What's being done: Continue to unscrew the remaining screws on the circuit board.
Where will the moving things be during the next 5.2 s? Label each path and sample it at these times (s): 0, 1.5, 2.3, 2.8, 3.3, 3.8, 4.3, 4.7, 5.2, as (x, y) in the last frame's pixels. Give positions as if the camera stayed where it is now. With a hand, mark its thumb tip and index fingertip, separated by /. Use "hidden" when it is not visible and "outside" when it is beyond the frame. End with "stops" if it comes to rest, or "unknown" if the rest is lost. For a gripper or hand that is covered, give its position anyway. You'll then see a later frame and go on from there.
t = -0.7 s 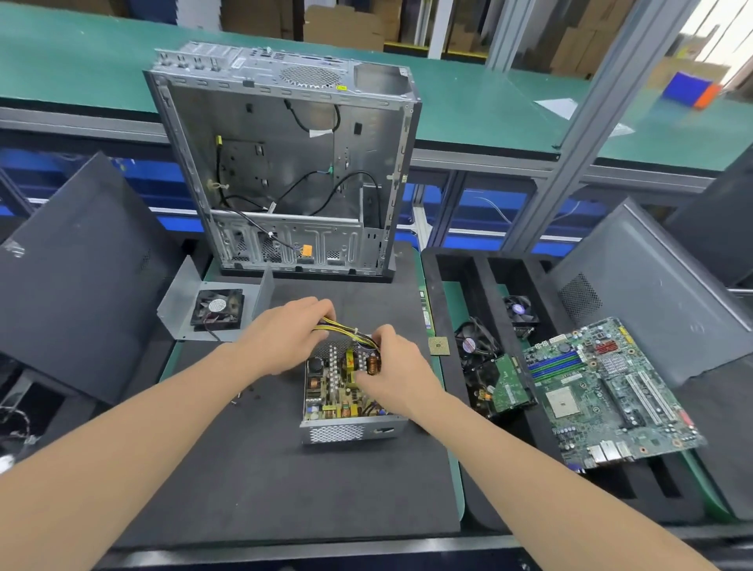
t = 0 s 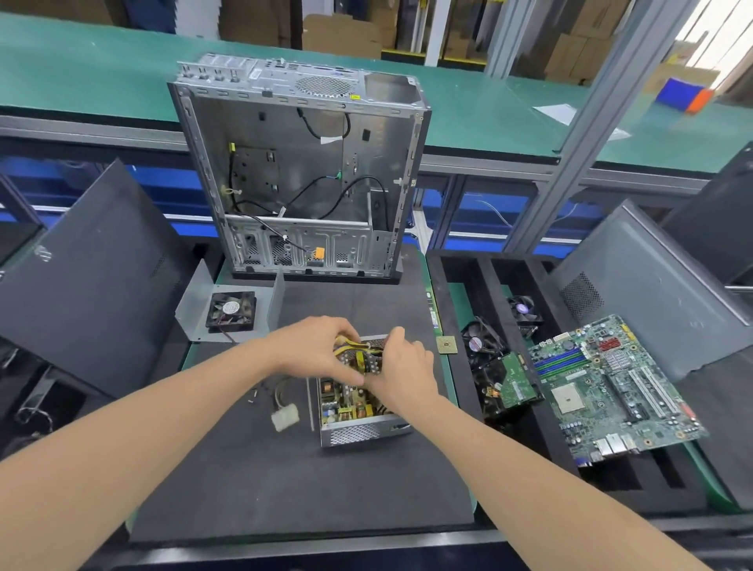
power supply circuit board with yellow wires: (359, 389) (391, 379) (399, 381) (417, 375) (440, 325) (377, 293) (353, 301) (358, 302) (362, 298)
grey metal power supply base tray: (362, 416) (364, 406) (364, 402) stops
left hand: (363, 383)/(359, 341) (353, 443)/(342, 337) (335, 336)/(334, 333) (345, 337)/(366, 330) (370, 285)/(394, 284) (348, 268)/(336, 261) (321, 265)/(328, 263) (320, 264)/(318, 265) (314, 278)/(321, 256)
right hand: (367, 375)/(388, 350) (395, 364)/(407, 345) (397, 362)/(407, 344) (418, 360)/(429, 340) (444, 303)/(455, 284) (387, 275)/(400, 263) (362, 287)/(376, 277) (371, 289)/(381, 269) (351, 350)/(355, 340)

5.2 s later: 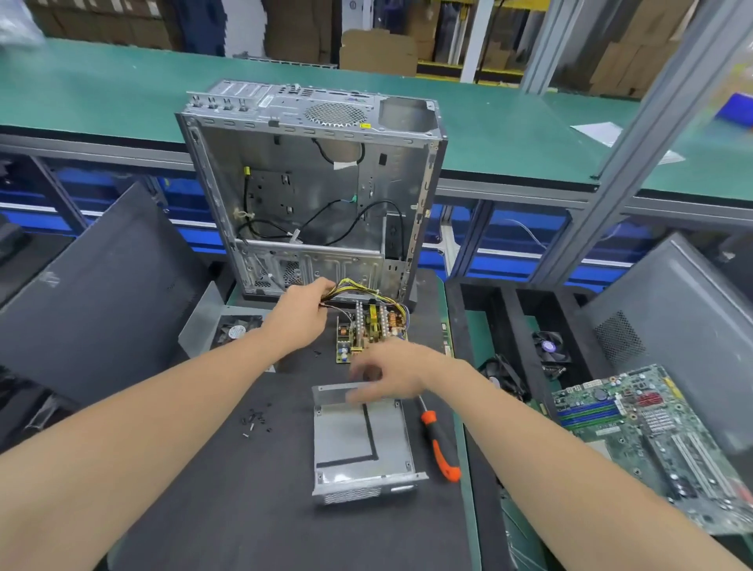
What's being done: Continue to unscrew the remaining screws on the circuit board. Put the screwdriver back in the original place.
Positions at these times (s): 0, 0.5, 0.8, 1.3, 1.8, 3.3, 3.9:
grey metal power supply base tray: (362, 441) (337, 440) (345, 451) (345, 451) (345, 451) hidden hidden
orange-handled screwdriver: (432, 427) (432, 427) (432, 427) (434, 441) (366, 389) outside outside
left hand: (319, 309)/(329, 285) (275, 344)/(291, 339) (307, 359)/(322, 358) (393, 418)/(404, 420) (343, 418)/(350, 403) outside outside
right hand: (349, 392)/(356, 380) (355, 385)/(347, 381) (375, 350)/(386, 374) (430, 428)/(445, 442) (346, 400)/(361, 398) outside outside

